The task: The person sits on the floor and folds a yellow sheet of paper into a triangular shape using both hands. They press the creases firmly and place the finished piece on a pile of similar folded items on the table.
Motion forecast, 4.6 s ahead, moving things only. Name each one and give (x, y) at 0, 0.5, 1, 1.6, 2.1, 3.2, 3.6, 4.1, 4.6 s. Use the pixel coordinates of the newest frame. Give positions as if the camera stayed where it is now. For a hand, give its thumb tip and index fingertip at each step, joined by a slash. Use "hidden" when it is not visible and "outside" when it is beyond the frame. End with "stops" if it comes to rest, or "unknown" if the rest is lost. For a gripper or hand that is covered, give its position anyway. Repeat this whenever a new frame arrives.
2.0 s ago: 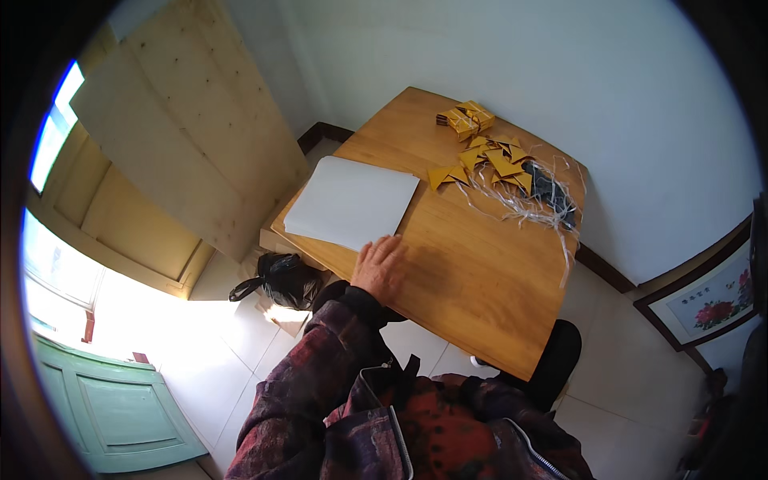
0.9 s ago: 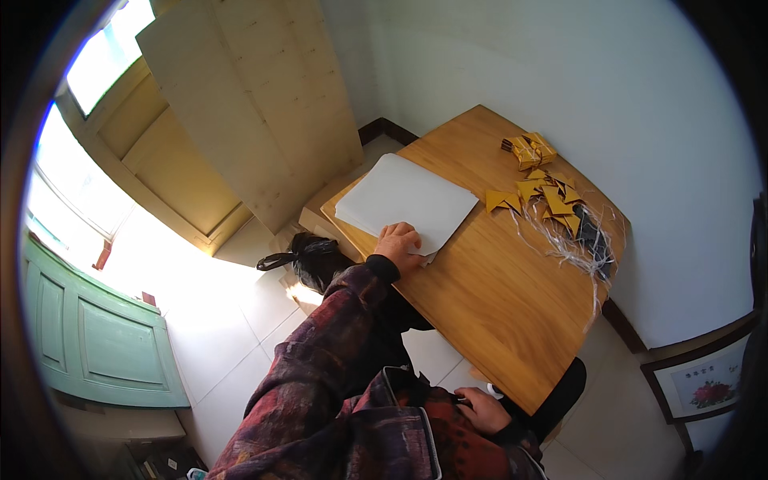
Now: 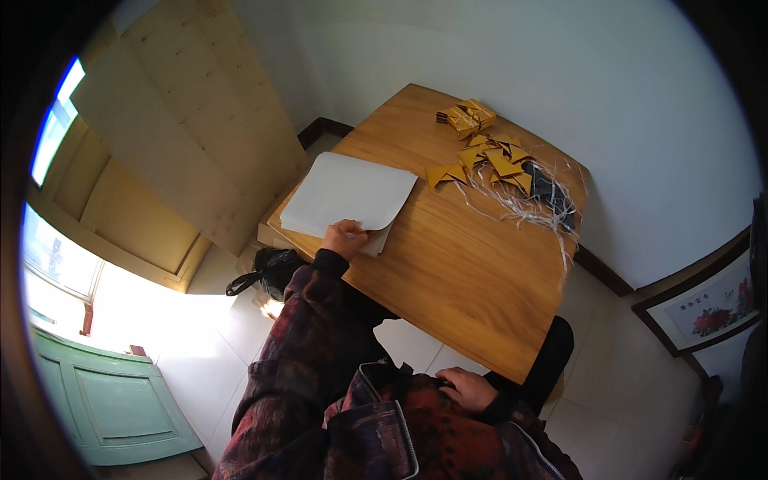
gold foil paper sheet with white back: (348, 194) (347, 196) (343, 191) (457, 270) (485, 292) stops
left hand: (365, 236)/(359, 234) (355, 223)/(358, 226) (350, 220)/(347, 228) (469, 335)/(467, 329) (481, 380)/(499, 348) (425, 271)/(419, 274) (422, 274)/(413, 279) (425, 275)/(417, 277) (429, 279)/(417, 269)

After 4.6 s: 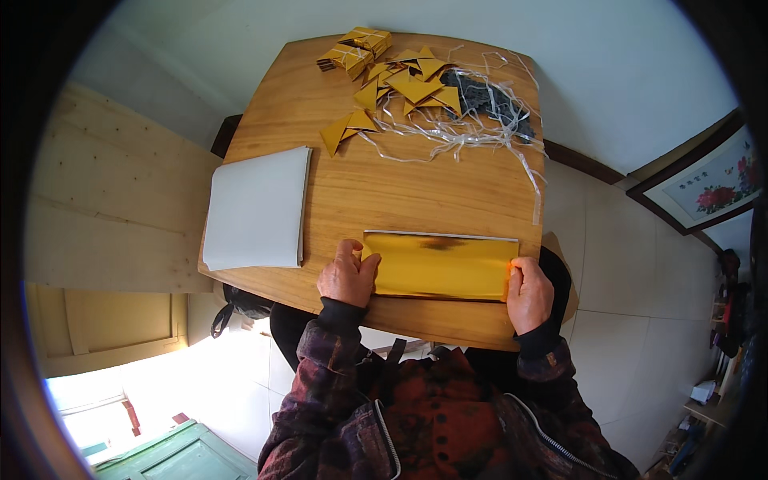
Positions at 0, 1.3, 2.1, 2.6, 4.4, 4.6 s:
left hand: (375, 257)/(358, 251) (376, 255)/(369, 237) (369, 255)/(365, 239) (369, 254)/(366, 236) (375, 246)/(373, 234) (375, 243)/(373, 233)
right hand: (516, 269)/(516, 264) (515, 270)/(516, 264) (510, 270)/(512, 265) (511, 270)/(513, 258) (500, 275)/(514, 249) (502, 272)/(514, 247)

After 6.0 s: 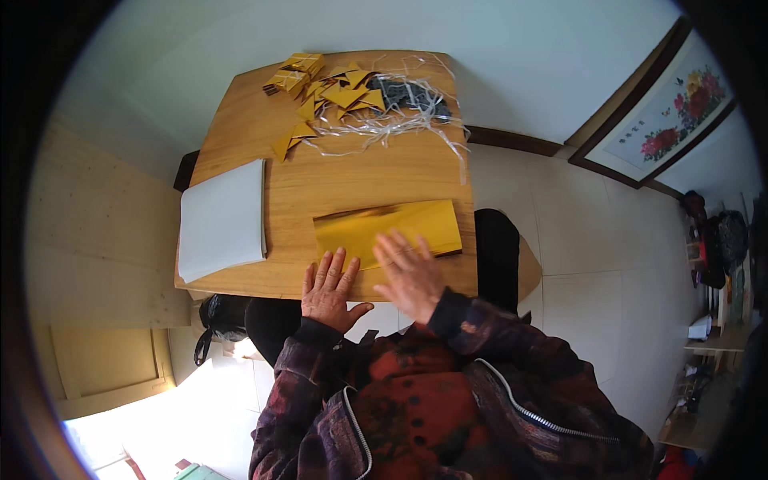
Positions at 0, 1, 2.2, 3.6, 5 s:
gold foil paper sheet with white back: (388, 234) (378, 235) (373, 260) (366, 254) (366, 253)
left hand: (371, 305)/(354, 259) (364, 285)/(353, 259) (403, 315)/(415, 284) (385, 275)/(376, 272) (383, 273)/(378, 267)
right hand: (379, 288)/(380, 247) (431, 228)/(432, 200) (453, 290)/(446, 267) (447, 265)/(457, 265) (402, 318)/(398, 267)

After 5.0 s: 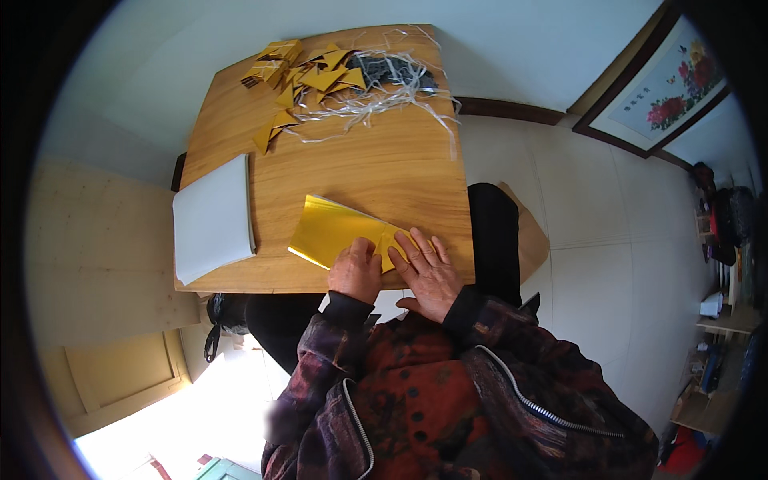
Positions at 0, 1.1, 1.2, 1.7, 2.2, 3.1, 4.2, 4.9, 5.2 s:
gold foil paper sheet with white back: (358, 239) (362, 236) (361, 235) (358, 236) (356, 238) (397, 241) (384, 239) (381, 229) (380, 230)
left hand: (377, 258)/(371, 253) (379, 297)/(382, 266) (377, 297)/(381, 269) (388, 277)/(380, 272) (391, 254)/(389, 220) (349, 234)/(352, 230) (399, 288)/(400, 267) (386, 254)/(382, 260) (389, 250)/(381, 257)
right hand: (399, 304)/(391, 252) (405, 315)/(398, 265) (395, 318)/(385, 266) (441, 284)/(441, 256) (415, 319)/(409, 304) (422, 203)/(416, 198) (439, 264)/(424, 254) (432, 255)/(439, 241) (439, 246)/(447, 242)

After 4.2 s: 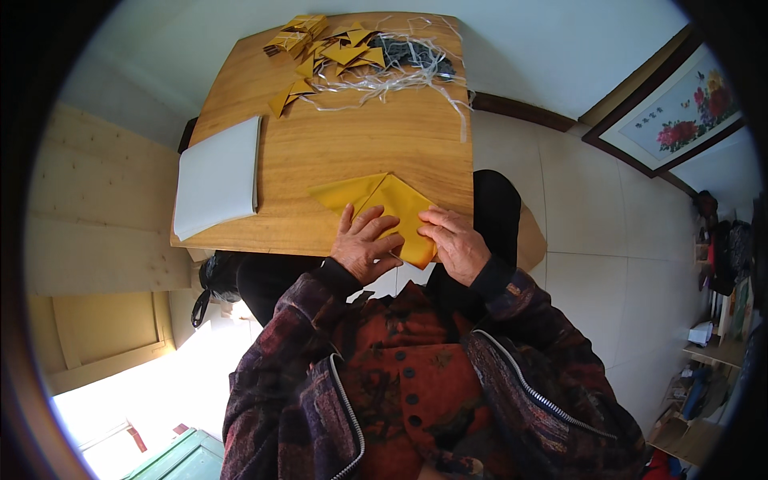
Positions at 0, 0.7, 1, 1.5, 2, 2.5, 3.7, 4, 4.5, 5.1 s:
left hand: (395, 263)/(399, 242) (386, 227)/(381, 233) (390, 224)/(381, 229) (388, 218)/(380, 224) (386, 217)/(377, 223) (383, 220)/(374, 223) (381, 236)/(370, 232) (383, 231)/(370, 236) (384, 229)/(371, 237) (378, 226)/(368, 235)
right hand: (438, 243)/(424, 231) (432, 233)/(440, 220) (440, 224)/(448, 221) (442, 221)/(451, 219) (387, 268)/(395, 219) (390, 263)/(398, 214) (394, 263)/(404, 208) (394, 264)/(402, 208) (393, 265)/(393, 215) (388, 265)/(393, 216)

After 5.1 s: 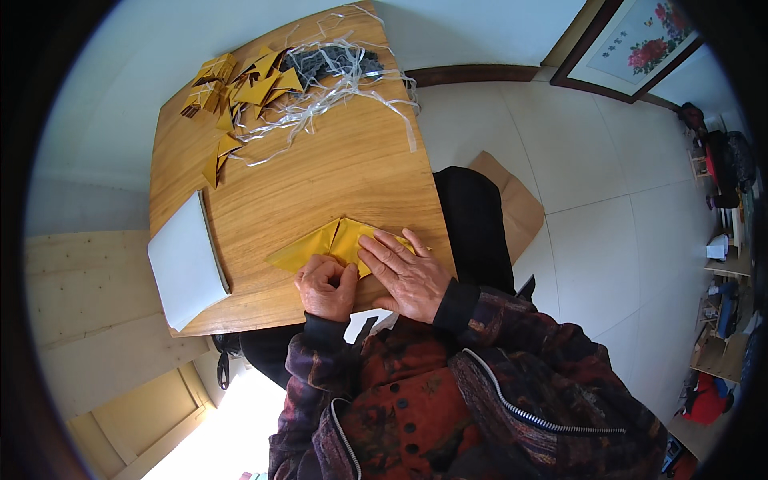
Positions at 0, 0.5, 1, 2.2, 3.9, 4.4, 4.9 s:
left hand: (352, 268)/(344, 281) (353, 268)/(344, 282) (355, 268)/(346, 280) (373, 299)/(372, 263) (372, 305)/(374, 265) (379, 296)/(376, 262) (361, 309)/(364, 272)
right hand: (375, 305)/(363, 254) (377, 304)/(365, 251) (379, 303)/(367, 251) (377, 301)/(372, 244) (427, 305)/(422, 252) (372, 302)/(358, 249) (375, 270)/(366, 231)

